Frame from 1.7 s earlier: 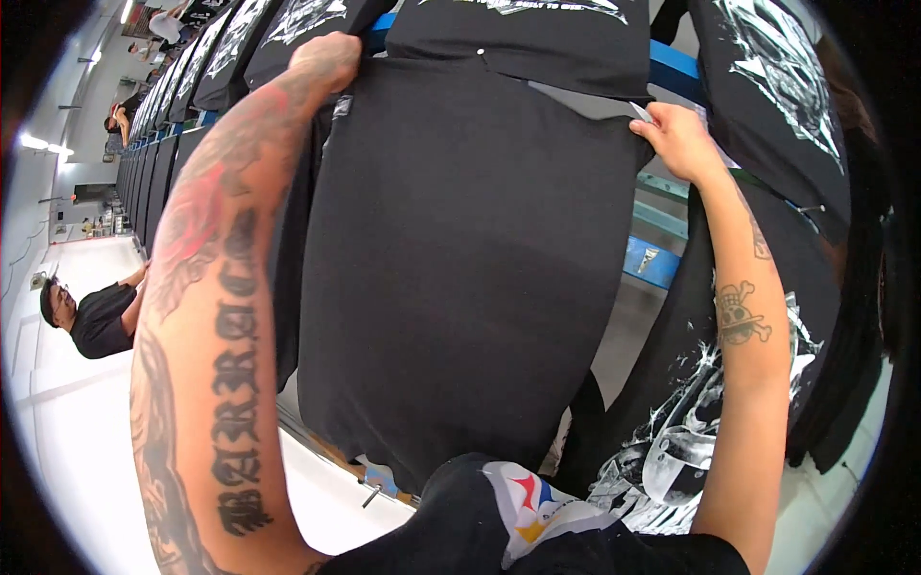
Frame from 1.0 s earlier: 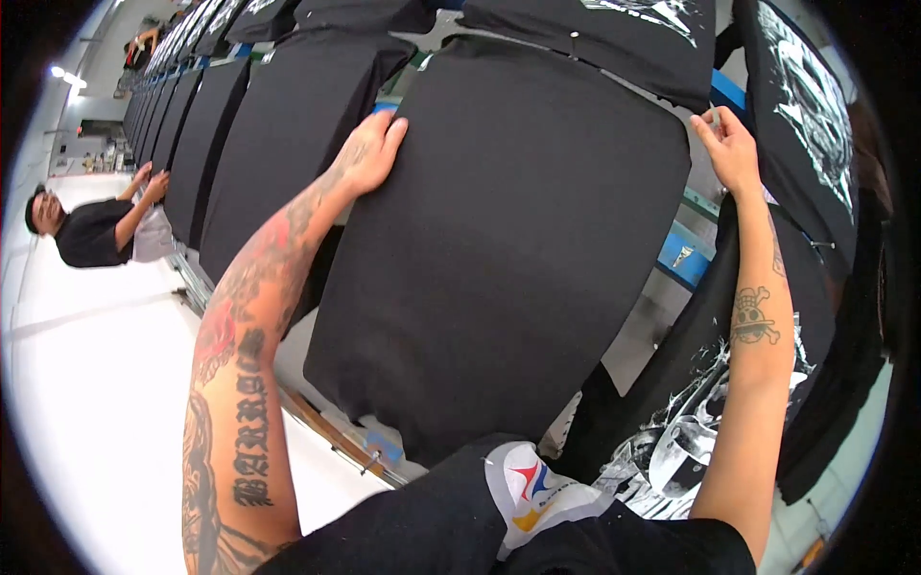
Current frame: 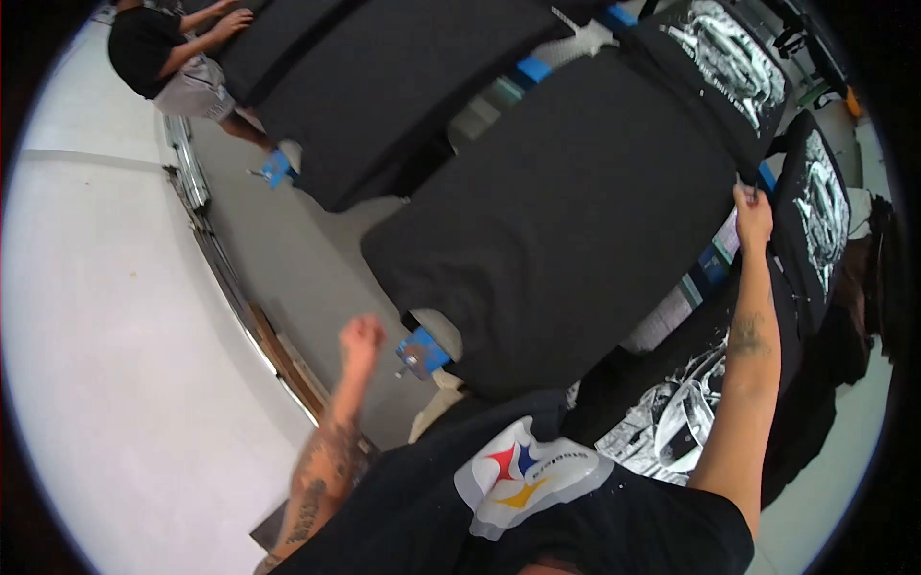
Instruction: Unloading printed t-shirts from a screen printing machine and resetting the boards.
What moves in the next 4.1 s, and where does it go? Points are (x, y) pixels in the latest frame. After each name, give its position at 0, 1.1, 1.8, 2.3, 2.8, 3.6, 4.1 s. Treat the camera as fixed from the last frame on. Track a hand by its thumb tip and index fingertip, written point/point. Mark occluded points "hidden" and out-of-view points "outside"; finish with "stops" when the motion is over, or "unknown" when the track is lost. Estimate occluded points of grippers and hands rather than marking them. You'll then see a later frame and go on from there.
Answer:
black printed t-shirt: (554, 230) (563, 205) stops
black printed t-shirt: (684, 395) (689, 392) (686, 416) (633, 493) (602, 493) (482, 573) outside
small metal tweezers: (740, 183) hidden hidden hidden hidden (579, 467) hidden
left hand: (376, 318)/(382, 329) (572, 415)/(569, 401) (610, 441)/(601, 421) (570, 515)/(584, 487) outside/(509, 559) outside outside
right hand: (736, 187)/(743, 195) (670, 491)/(661, 494) (661, 499)/(656, 507) (561, 569)/(573, 572) (666, 408)/(675, 399) (566, 481)/(594, 464) (511, 562)/(519, 549)

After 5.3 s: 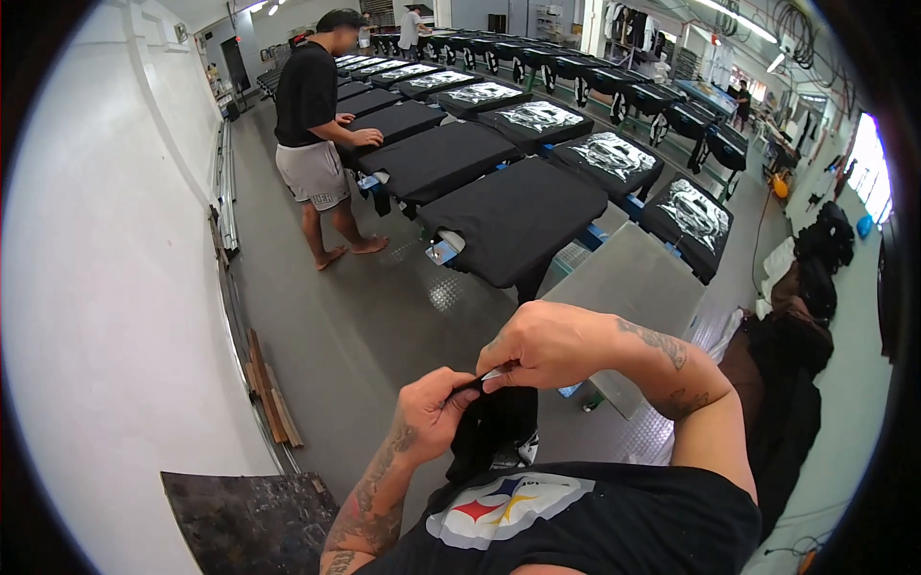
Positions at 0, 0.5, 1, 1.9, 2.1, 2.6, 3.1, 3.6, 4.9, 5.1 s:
black printed t-shirt: (494, 428) (516, 374) (512, 451) (507, 445) (534, 431) (618, 349) (646, 309) (651, 304) stops
small metal tweezers: (491, 375) (599, 403) (754, 426) (596, 452) (607, 463) hidden hidden hidden (749, 355) (760, 348)
left hand: (477, 397)/(477, 386) (400, 482)/(397, 461) (347, 464)/(347, 464) (396, 418)/(389, 415) (443, 420)/(427, 397) (562, 258)/(553, 248) (634, 212)/(632, 213) (645, 424)/(638, 438) (681, 412)/(676, 417) (689, 373)/(686, 376)
right hand: (500, 386)/(498, 373) (676, 211)/(658, 215) (711, 455)/(686, 445) (600, 461)/(606, 454) (609, 466)/(614, 463) (686, 364)/(692, 370) (707, 303)/(704, 309) (713, 294)/(709, 301) (745, 362)/(747, 366) (758, 353)/(760, 355)

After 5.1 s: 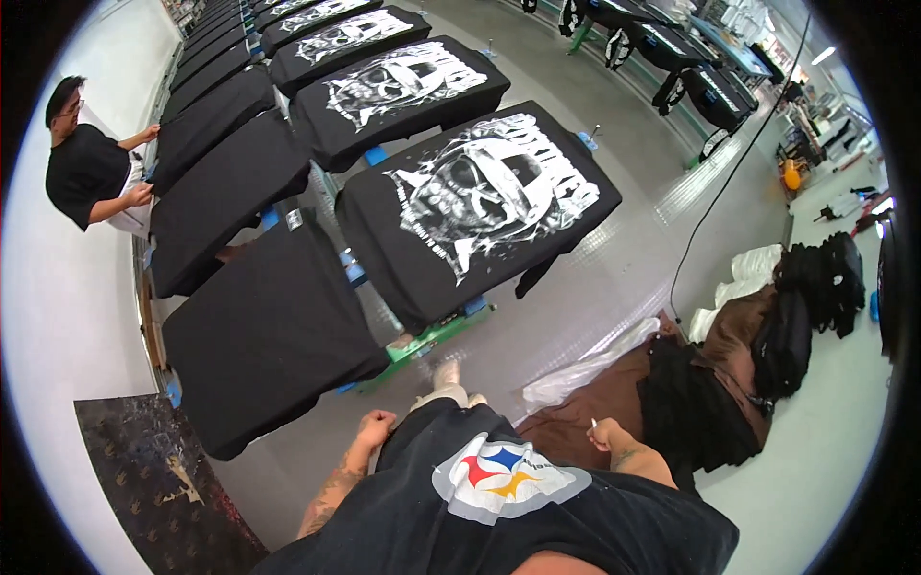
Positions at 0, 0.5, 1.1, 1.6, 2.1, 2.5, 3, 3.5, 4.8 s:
black printed t-shirt: (482, 204) (482, 204) (482, 204) (482, 204) (493, 205) (498, 194) (511, 174) (530, 160) (596, 151)
small metal tweezers: (593, 424) (622, 309) (633, 203) hidden hidden hidden hidden hidden (571, 246)
left hand: (391, 418)/(390, 418) (441, 377)/(440, 381) (540, 289)/(541, 291) (550, 277)/(552, 272) (597, 245)/(588, 248) (598, 239)/(598, 248) (606, 158)/(590, 174) (602, 199)/(586, 204) (675, 128)/(668, 139)
right hand: (586, 429)/(586, 435) (634, 314)/(638, 323) (634, 212)/(632, 213) (515, 101)/(517, 104) (511, 122)/(511, 121) (518, 121)/(516, 120) (528, 128)/(513, 123) (559, 91)/(549, 88) (572, 234)/(561, 238)

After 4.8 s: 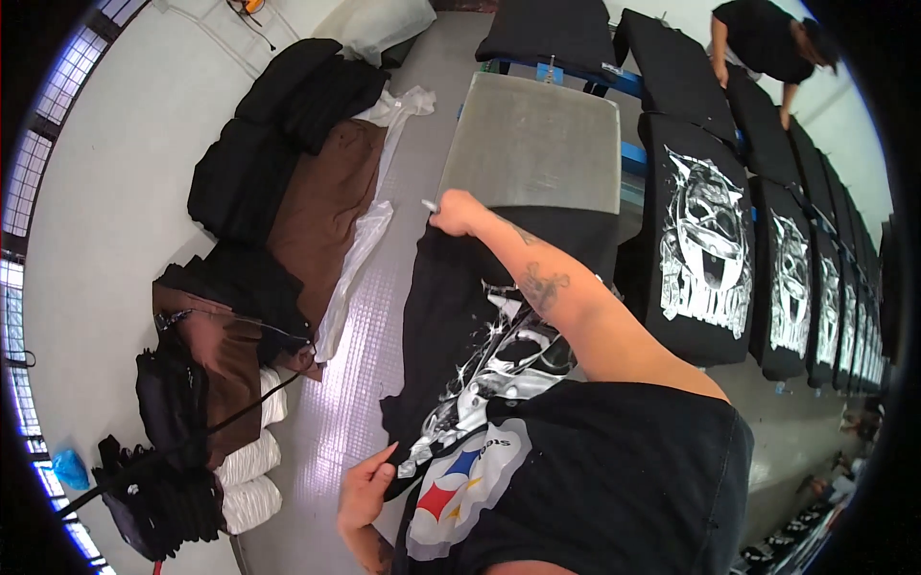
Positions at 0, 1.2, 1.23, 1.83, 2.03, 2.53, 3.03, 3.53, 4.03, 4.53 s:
black printed t-shirt: (482, 345) (630, 519) (634, 514) (641, 504) (602, 498) (556, 476) outside (464, 504) (495, 284) (456, 301)
small metal tweezers: (430, 207) hidden hidden hidden hidden hidden hidden hidden (421, 239) (414, 241)
left hand: (392, 466)/(397, 449) (598, 506)/(592, 498) (597, 499)/(586, 490) (533, 425)/(535, 423) (443, 415)/(439, 410) (420, 378)/(424, 375) (409, 470)/(419, 472) (478, 547)/(513, 573) (486, 379)/(518, 365) (473, 358)/(501, 346)
right hand: (438, 218)/(446, 215) (654, 572)/(665, 566) outside/(671, 568) outside outside (693, 547)/(699, 536) unknown

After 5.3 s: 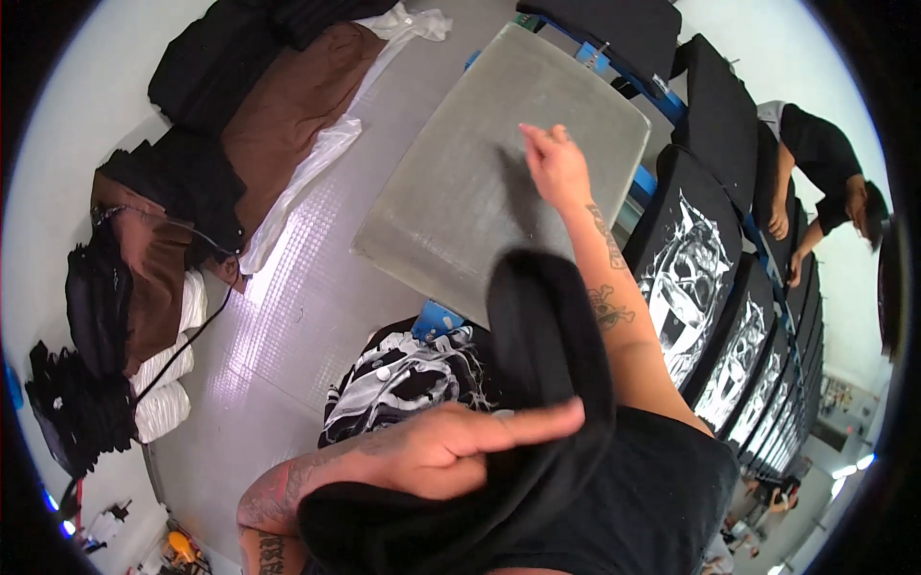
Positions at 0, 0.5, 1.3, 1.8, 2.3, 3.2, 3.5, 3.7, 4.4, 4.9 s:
black printed t-shirt: (489, 395) (526, 366) (521, 337) (544, 386) (551, 389) (471, 532) (432, 566) outside outside (342, 514)
small metal tweezers: (524, 128) (475, 134) (466, 74) (569, 155) (539, 170) hidden hidden hidden hidden (467, 466)
left hand: (481, 462)/(570, 416) (529, 420)/(604, 381) (521, 401)/(588, 344) (535, 446)/(612, 419) (541, 447)/(615, 413) (449, 562)/(517, 571) outside outside outside (159, 508)/(152, 518)
right hand: (529, 144)/(524, 131) (492, 147)/(481, 134) (473, 82)/(468, 76) (575, 165)/(569, 152) (552, 186)/(541, 173) (603, 327)/(605, 315) (515, 412)/(516, 410) (495, 440)/(495, 440) (531, 574)/(532, 557) (459, 481)/(489, 471)

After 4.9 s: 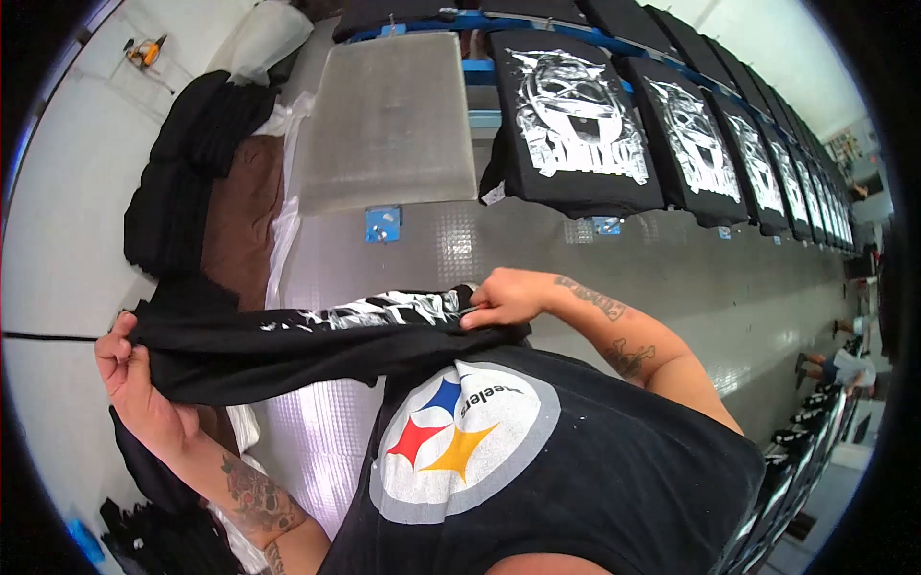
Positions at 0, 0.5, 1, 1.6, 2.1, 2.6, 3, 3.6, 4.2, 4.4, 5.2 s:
black printed t-shirt: (317, 345) (321, 306) (319, 343) (410, 283) (395, 171) (396, 151) (394, 159) (392, 139) (387, 114) stops
black printed t-shirt: (576, 122) (576, 122) (576, 122) (576, 122) (576, 122) (576, 122) (576, 122) (576, 122) (576, 122) (563, 127) (548, 124)
small metal tweezers: (469, 309) (527, 210) (472, 345) (506, 230) (478, 87) (457, 9) (452, 23) hidden hidden hidden hidden
left hand: (135, 344)/(124, 345) (119, 374)/(133, 375) (188, 338)/(175, 319) (305, 315)/(319, 271) (275, 124)/(286, 123) (310, 43)/(306, 44) (311, 52)/(304, 54) (297, 177)/(293, 187) (339, 163)/(332, 161) (492, 160)/(485, 157) (502, 156)/(493, 167)
right hand: (469, 326)/(500, 309) (532, 215)/(542, 212) (479, 327)/(483, 313) (514, 233)/(520, 228) (470, 83)/(488, 76) (450, 22)/(456, 26) (448, 29)/(460, 31) (485, 49)/(486, 49) (651, 190)/(656, 189) (653, 192)/(654, 201) (649, 171)/(650, 181)

